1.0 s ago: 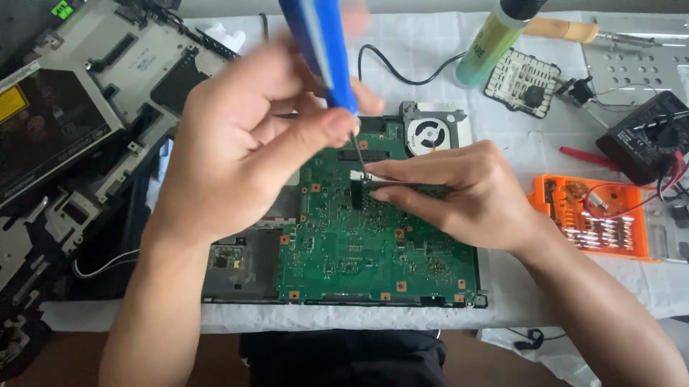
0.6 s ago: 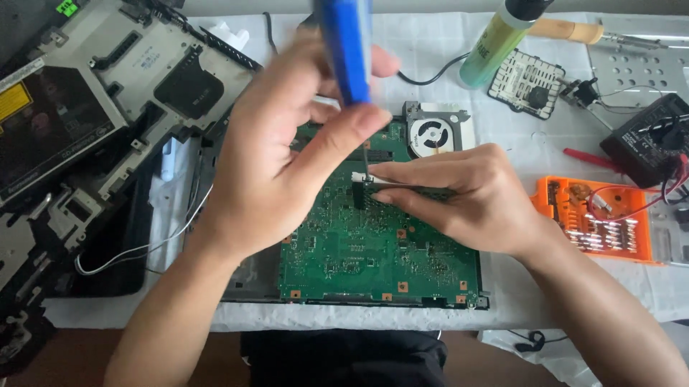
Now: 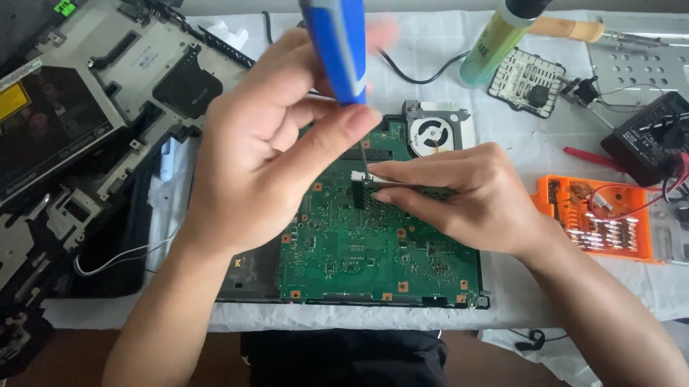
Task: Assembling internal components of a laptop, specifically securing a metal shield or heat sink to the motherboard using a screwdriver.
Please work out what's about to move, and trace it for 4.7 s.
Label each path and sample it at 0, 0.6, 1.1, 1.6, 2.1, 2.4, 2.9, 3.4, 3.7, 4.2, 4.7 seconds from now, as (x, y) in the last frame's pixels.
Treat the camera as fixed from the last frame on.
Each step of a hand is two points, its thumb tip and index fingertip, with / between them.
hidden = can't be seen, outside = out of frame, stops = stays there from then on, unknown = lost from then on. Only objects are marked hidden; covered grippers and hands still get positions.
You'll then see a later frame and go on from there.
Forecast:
blue and grey screwdriver: (346, 70) (345, 73) (359, 83) (297, 44) (332, 97) (285, 84) (281, 83) (295, 93) (294, 93) (253, 65) (243, 67)
perforated metal drive caddy: (402, 188) (402, 189) (401, 189) (414, 182) (412, 152) (391, 146) (393, 141) (407, 145) (421, 138) (421, 147) (425, 156)
left hand: (367, 115)/(382, 49) (379, 115)/(376, 75) (375, 131)/(400, 84) (325, 82)/(346, 43) (369, 135)/(353, 117) (346, 117)/(316, 99) (346, 120)/(313, 99) (357, 141)/(319, 122) (357, 138)/(312, 116) (310, 89)/(278, 57) (319, 87)/(283, 63)
right hand: (387, 201)/(374, 167) (386, 201)/(375, 168) (385, 200)/(374, 169) (392, 174)/(383, 146) (435, 128)/(411, 89) (428, 133)/(399, 94) (420, 152)/(402, 101) (438, 123)/(413, 108) (439, 153)/(425, 96) (409, 155)/(403, 125) (401, 161)/(403, 133)

